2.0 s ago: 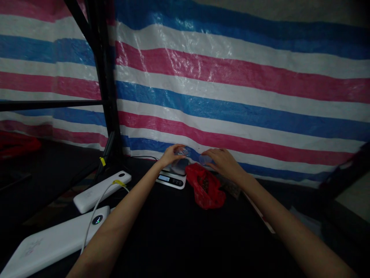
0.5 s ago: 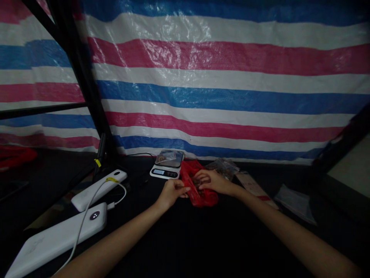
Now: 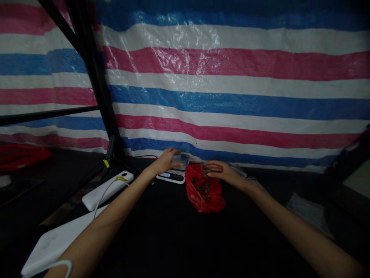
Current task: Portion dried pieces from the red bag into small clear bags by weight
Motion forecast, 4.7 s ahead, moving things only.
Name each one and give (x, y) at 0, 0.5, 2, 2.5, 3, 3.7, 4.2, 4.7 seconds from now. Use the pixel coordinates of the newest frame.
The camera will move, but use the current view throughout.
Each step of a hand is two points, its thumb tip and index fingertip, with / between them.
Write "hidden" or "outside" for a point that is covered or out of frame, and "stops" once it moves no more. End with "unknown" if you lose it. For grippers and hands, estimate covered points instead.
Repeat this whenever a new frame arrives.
small clear scoop cup: (206, 168) (194, 156) (225, 144) (209, 182) (259, 171) (232, 159) hidden hidden
left hand: (184, 165)/(181, 154) (182, 163)/(181, 156) (183, 155)/(181, 147) (188, 171)/(182, 171) (182, 194)/(192, 189) (183, 197)/(189, 190) (195, 191)/(193, 193) (192, 182)/(193, 185)
right hand: (209, 175)/(205, 166) (195, 160)/(193, 152) (225, 149)/(224, 138) (208, 188)/(205, 177) (257, 171)/(257, 168) (229, 160)/(230, 155) (206, 178)/(200, 177) (209, 187)/(200, 187)

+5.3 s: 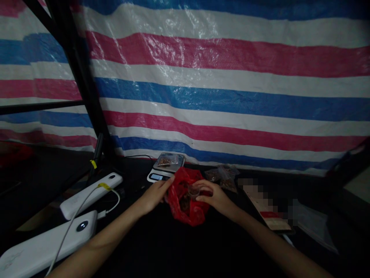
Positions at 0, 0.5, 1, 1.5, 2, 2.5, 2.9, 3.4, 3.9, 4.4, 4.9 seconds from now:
small clear scoop cup: (195, 191) (193, 158) (178, 149) (203, 158) (218, 197) (216, 202) (216, 202) (216, 202) (216, 202) (218, 194) hidden
small clear bag of dried pieces: (169, 161) (176, 159) (173, 154) (171, 150) (172, 161) (165, 163) stops
left hand: (174, 179)/(174, 193) (177, 166)/(177, 156) (179, 156)/(180, 154) (175, 152)/(177, 148) (177, 165)/(176, 154) (157, 146)/(161, 147) (156, 146)/(160, 148) (156, 146)/(161, 149) (159, 147)/(163, 149) (176, 156)/(168, 166) (199, 241)/(207, 221)
right hand: (196, 199)/(193, 186) (194, 164)/(193, 155) (183, 150)/(177, 148) (202, 162)/(202, 147) (222, 203)/(216, 190) (222, 203)/(215, 187) (217, 197)/(211, 187) (223, 208)/(217, 189) (209, 176)/(206, 170) (219, 199)/(215, 189) (198, 182)/(192, 182)

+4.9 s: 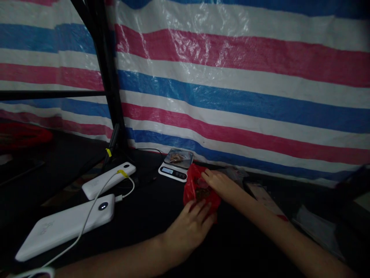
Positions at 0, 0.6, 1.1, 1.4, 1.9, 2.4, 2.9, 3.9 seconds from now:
small clear scoop cup: hidden hidden (196, 190) (205, 179) (201, 155) (193, 146) (211, 155) (231, 207)
small clear bag of dried pieces: (178, 158) (178, 158) (178, 158) (178, 158) (188, 154) (187, 153) (183, 150) (182, 157)
left hand: (210, 232)/(218, 215) (189, 213)/(184, 212) (186, 212)/(182, 216) (181, 165)/(180, 162) (190, 156)/(190, 151) (192, 153)/(192, 153) (187, 154)/(186, 146) (181, 144)/(181, 140)
right hand: (209, 179)/(203, 178) (198, 193)/(196, 193) (201, 196)/(193, 189) (204, 184)/(201, 176) (202, 158)/(202, 155) (200, 143)/(198, 145) (211, 162)/(213, 157) (239, 212)/(237, 194)

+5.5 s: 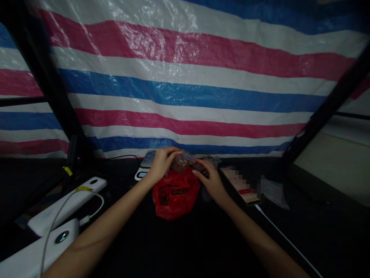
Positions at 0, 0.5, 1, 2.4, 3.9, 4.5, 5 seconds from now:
small clear bag of dried pieces: (182, 161) (190, 175) (186, 175) (191, 183) (193, 192) (195, 181) (208, 166)
left hand: (179, 152)/(183, 152) (193, 162)/(192, 163) (188, 159)/(189, 163) (197, 172)/(198, 173) (199, 178)/(198, 179) (192, 168)/(198, 170) (182, 157)/(185, 155)
right hand: (194, 171)/(194, 161) (204, 169)/(200, 170) (198, 174)/(197, 174) (202, 174)/(200, 175) (199, 178)/(198, 178) (204, 171)/(204, 171) (215, 163)/(214, 161)

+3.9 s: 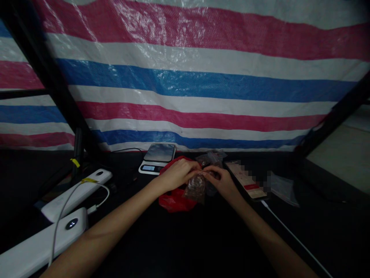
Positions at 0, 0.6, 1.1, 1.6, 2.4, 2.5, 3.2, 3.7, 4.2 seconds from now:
small clear bag of dried pieces: (196, 187) (197, 177) (211, 161) (217, 161) stops
empty small clear zip bag: hidden hidden hidden (279, 186) (188, 144) (184, 140) (183, 144) (177, 143) (180, 149)
left hand: (203, 172)/(202, 174) (196, 162)/(202, 165) (185, 151)/(189, 149) (181, 166)/(184, 169) (196, 153)/(197, 153) (190, 147)/(192, 149) (187, 153)/(190, 155) (177, 144)/(177, 145) (179, 149)/(180, 150)
right hand: (203, 173)/(202, 172) (208, 166)/(208, 166) (220, 158)/(219, 155) (282, 192)/(278, 181) (196, 152)/(188, 140) (191, 151)/(182, 137) (190, 161)/(185, 145) (179, 149)/(177, 136) (182, 149)/(176, 146)

